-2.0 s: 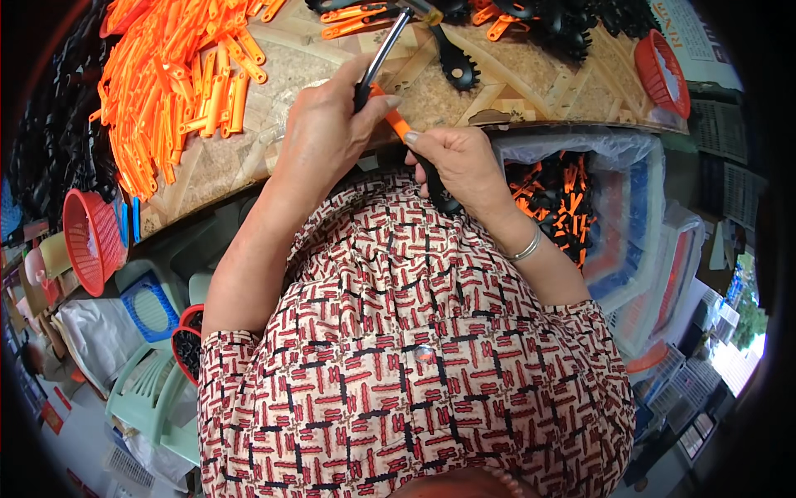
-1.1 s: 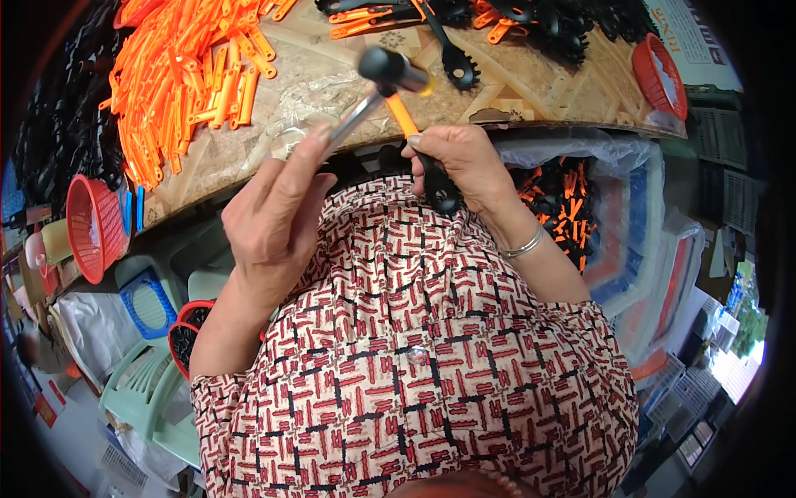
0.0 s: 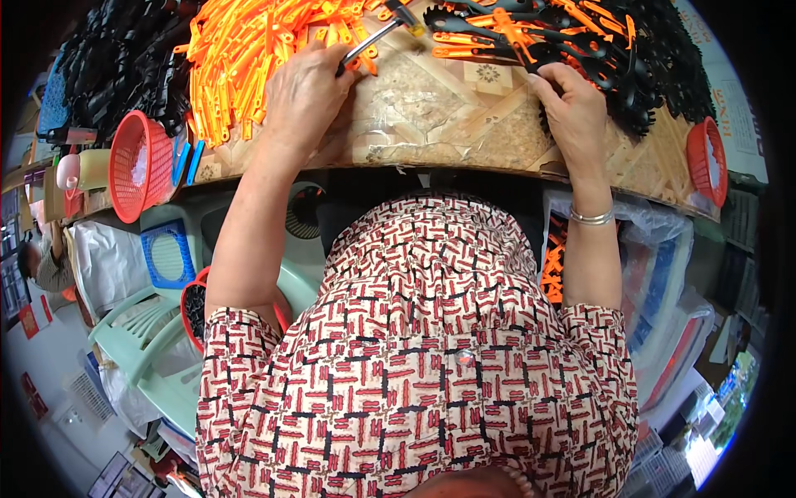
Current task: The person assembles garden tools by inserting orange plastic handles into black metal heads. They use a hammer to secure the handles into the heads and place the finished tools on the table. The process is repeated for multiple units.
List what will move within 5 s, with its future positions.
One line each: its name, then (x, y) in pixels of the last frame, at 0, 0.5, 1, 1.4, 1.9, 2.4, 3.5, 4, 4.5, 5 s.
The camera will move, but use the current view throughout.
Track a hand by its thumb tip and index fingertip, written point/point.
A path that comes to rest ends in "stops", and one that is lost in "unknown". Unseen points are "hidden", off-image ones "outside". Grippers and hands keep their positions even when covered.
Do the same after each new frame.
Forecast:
small mallet with black and yellow head: (363, 46) (354, 26) (298, 25) (419, 80) (429, 82) (281, 39) (428, 49) (440, 83) (452, 88) (464, 98)
black pasta server with orange handle: (531, 68) (485, 180) (479, 179) (484, 176) (488, 181) (482, 173) (482, 175) stops
orange plastic handle piece: hidden hidden (338, 45) (465, 134) (471, 144) (308, 93) hidden (348, 101) stops
orange plastic handle piece: hidden hidden hidden hidden hidden hidden (442, 98) (464, 141) stops
left hand: (354, 72)/(342, 55) (360, 47)/(351, 38) (316, 12)/(315, 9) (450, 90)/(447, 81) (459, 106)/(450, 99) (298, 63)/(292, 59) (450, 82)/(448, 62) (463, 116)/(454, 108) (460, 119)/(448, 106) (464, 129)/(454, 100)
right hand: (531, 76)/(538, 75) (486, 192)/(486, 197) (479, 188)/(476, 194) (479, 183)/(468, 190) (476, 182)/(469, 192) (477, 182)/(471, 185) (473, 185)/(466, 189) (472, 179)/(464, 192) (474, 163)/(467, 192) (472, 169)/(467, 191)

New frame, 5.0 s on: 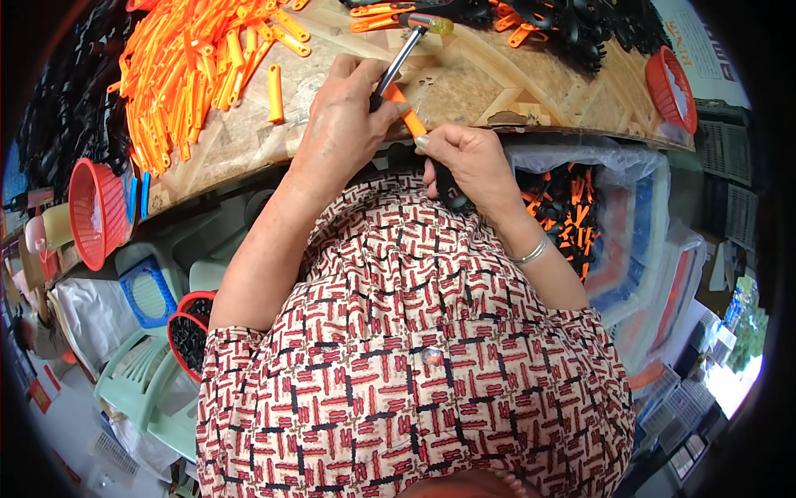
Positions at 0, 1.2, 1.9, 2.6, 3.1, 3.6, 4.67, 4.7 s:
small mallet with black and yellow head: (397, 65) (230, 88) (305, 40) (312, 17) (392, 59) (401, 68) (376, 138) (373, 134)
black pasta server with orange handle: (427, 144) (570, 182) hidden hidden hidden hidden hidden hidden
black pasta server with orange handle: hidden (422, 20) (431, 49) (502, 42) (428, 146) stops
orange plastic handle piece: (407, 112) (550, 172) hidden hidden hidden hidden hidden hidden
orange plastic handle piece: hidden hidden (309, 46) (345, 44) (405, 110) (408, 117) (399, 106) (399, 106)
left hand: (403, 96)/(387, 70) (255, 106)/(249, 93) (295, 48)/(300, 27) (348, 21)/(345, 13) (408, 82)/(401, 86) (409, 93)/(390, 88) (333, 160)/(354, 125) (335, 163)/(357, 131)
right hand: (420, 137)/(420, 161) (596, 151)/(601, 144) (448, 54)/(449, 48) (511, 54)/(509, 42) (429, 150)/(424, 160) (429, 145)/(423, 160) (422, 134)/(418, 155) (422, 135)/(418, 155)

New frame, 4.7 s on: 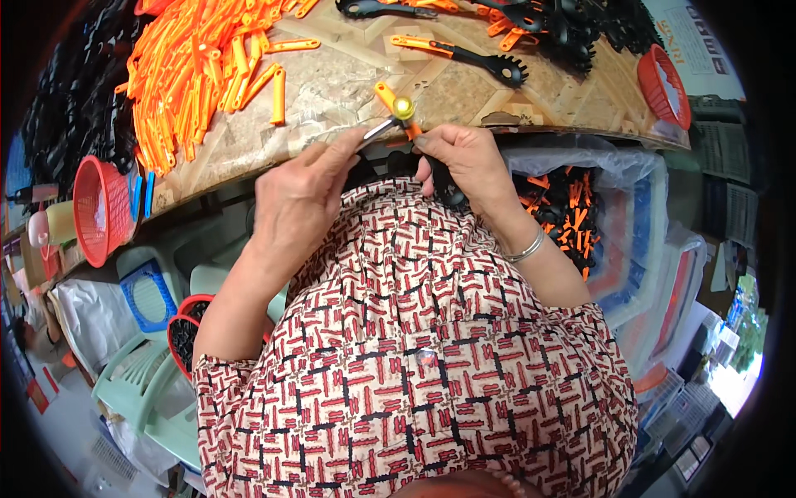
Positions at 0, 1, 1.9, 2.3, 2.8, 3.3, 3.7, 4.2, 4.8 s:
small mallet with black and yellow head: (371, 134) (309, 47) (390, 57) (411, 69) (381, 119) (368, 62) (323, 96) (207, 92) (307, 91)
black pasta server with orange handle: (459, 54) (453, 58) (445, 138) (445, 142) (445, 141) (443, 138) (576, 175) hidden hidden
black pasta server head: (382, 9) (382, 9) (382, 9) (382, 9) (382, 9) (382, 9) (382, 9) (376, 4) (439, 61)
orange plastic handle piece: (292, 46) hidden (423, 103) (426, 111) (424, 107) (420, 103) (556, 163) hidden hidden
left hand: (333, 163)/(355, 131) (306, 47)/(305, 37) (416, 86)/(415, 77) (417, 92)/(415, 79) (347, 135)/(371, 109) (340, 106)/(367, 55) (322, 117)/(320, 90) (225, 95)/(221, 91) (305, 104)/(293, 87)
right hand: (418, 136)/(415, 155) (460, 66)/(464, 50) (440, 139)/(436, 116) (438, 127)/(434, 115) (435, 134)/(436, 126) (437, 128)/(450, 121) (589, 153)/(593, 149) (389, 7)/(390, 5) (438, 71)/(444, 49)

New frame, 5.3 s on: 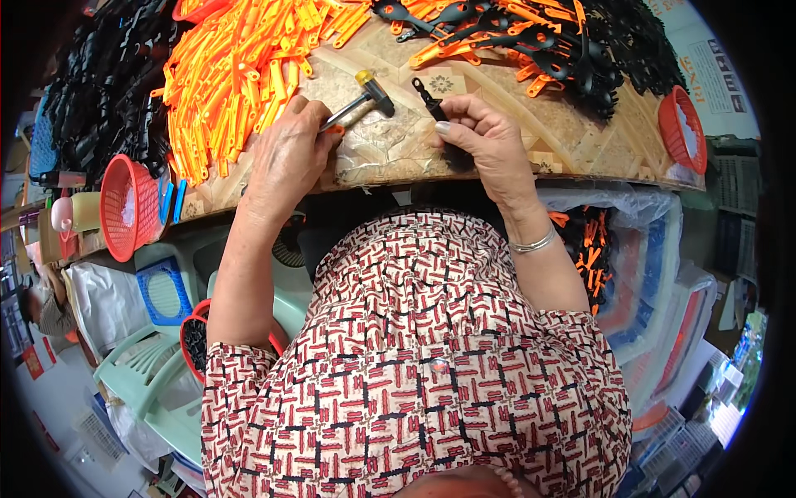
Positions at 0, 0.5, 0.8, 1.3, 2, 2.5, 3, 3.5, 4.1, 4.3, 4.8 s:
small mallet with black and yellow head: (336, 118) (333, 82) (330, 113) (307, 129) (331, 139) (336, 145) (344, 146) (295, 113) (383, 126) stops
black pasta server head: (442, 120) (402, 121) (416, 128) (419, 148) (413, 170) (402, 170) (410, 162) (448, 137) (453, 143) hidden hidden
orange plastic handle piece: (326, 129) (363, 116) (370, 133) (361, 137) (370, 154) (368, 154) (378, 148) (405, 130) (413, 133) hidden hidden
orange plastic handle piece: (302, 118) (302, 118) (302, 118) (302, 118) (302, 118) (302, 118) (302, 118) (309, 107) (407, 129) (409, 134) (409, 127)
left hand: (333, 131)/(322, 116) (356, 92)/(352, 82) (371, 126)/(357, 118) (339, 140)/(340, 124) (349, 154)/(341, 130) (357, 152)/(330, 152) (367, 144)/(346, 136) (309, 113)/(298, 111) (395, 134)/(402, 111) (403, 139)/(406, 119) (411, 136)/(399, 116)
right hand: (442, 123)/(433, 103) (388, 139)/(381, 123) (407, 131)/(397, 136) (411, 148)/(397, 150) (401, 170)/(394, 177) (400, 178)/(402, 175) (406, 168)/(401, 171) (452, 142)/(456, 126) (443, 147)/(443, 128) stops

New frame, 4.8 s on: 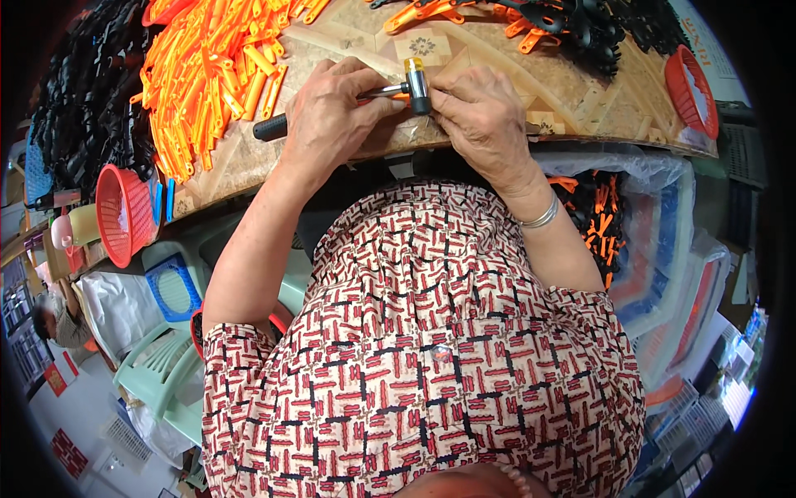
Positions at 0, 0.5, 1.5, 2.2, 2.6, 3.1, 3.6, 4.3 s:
small mallet with black and yellow head: (368, 97) (373, 91) (405, 115) (311, 98) (306, 87) (263, 88) (319, 78) (448, 111)
black pasta server head: hidden hidden (472, 153) (524, 156) hidden hidden hidden hidden
black pasta server with orange handle: hidden hidden hidden outside outside outside (478, 151) (471, 154)
orange plastic handle piece: (393, 96) (400, 102) (444, 122) (486, 127) hidden hidden hidden hidden
orange plastic handle piece: hidden hidden hidden hidden hidden (278, 84) (347, 102) (447, 132)
left hand: (396, 105)/(382, 85) (399, 101)/(384, 85) (392, 138)/(416, 98) (302, 122)/(307, 94) (318, 102)/(324, 82) (271, 96)/(261, 92) (332, 100)/(334, 97) (441, 117)/(454, 104)
right hand: (437, 109)/(429, 98) (441, 113)/(427, 103) (472, 166)/(472, 145) (521, 169)/(521, 148) (501, 13)/outside outside (479, 158)/(478, 157) (468, 153)/(464, 163)

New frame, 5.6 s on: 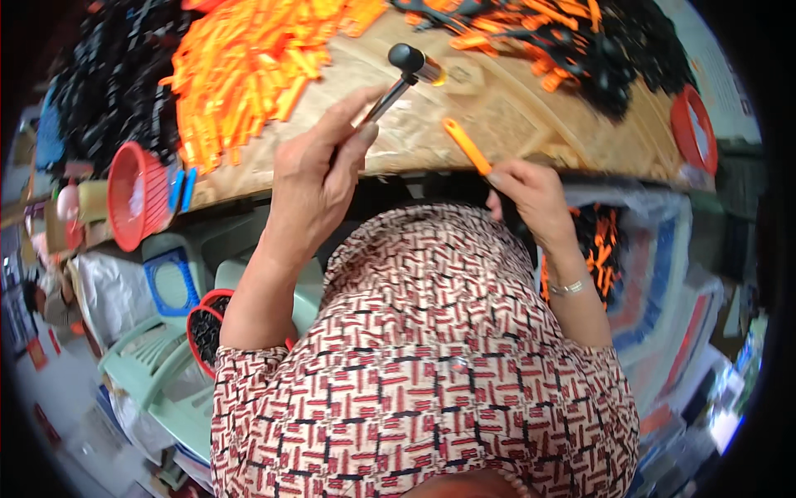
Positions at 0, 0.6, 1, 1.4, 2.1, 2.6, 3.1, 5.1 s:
small mallet with black and yellow head: (379, 108) (343, 53) (345, 69) (317, 61) (431, 71) (490, 134) (486, 141) (484, 76)
black pasta server with orange handle: (494, 177) (589, 236) hidden hidden hidden hidden hidden hidden
black pasta server with orange handle: (507, 41) (507, 41) (507, 41) (504, 31) (502, 182) (500, 184) (503, 183) (525, 176)
orange plastic handle piece: (468, 147) (571, 222) hidden hidden hidden hidden hidden hidden
orange plastic handle piece: hidden (411, 69) (411, 69) (411, 69) (457, 96) (483, 162) (484, 161) (512, 141)
left hand: (367, 130)/(376, 88) (365, 63)/(344, 35) (344, 69)/(326, 26) (333, 69)/(333, 63) (433, 89)/(436, 80) (485, 139)/(484, 129) (477, 140)/(486, 133) (479, 104)/(484, 95)
right hand: (489, 173)/(486, 184) (592, 233)/(596, 239) (563, 79)/(565, 66) (514, 34)/(512, 22) (502, 181)/(494, 197) (497, 180)/(494, 198) (495, 176)/(490, 189) (521, 170)/(512, 190)

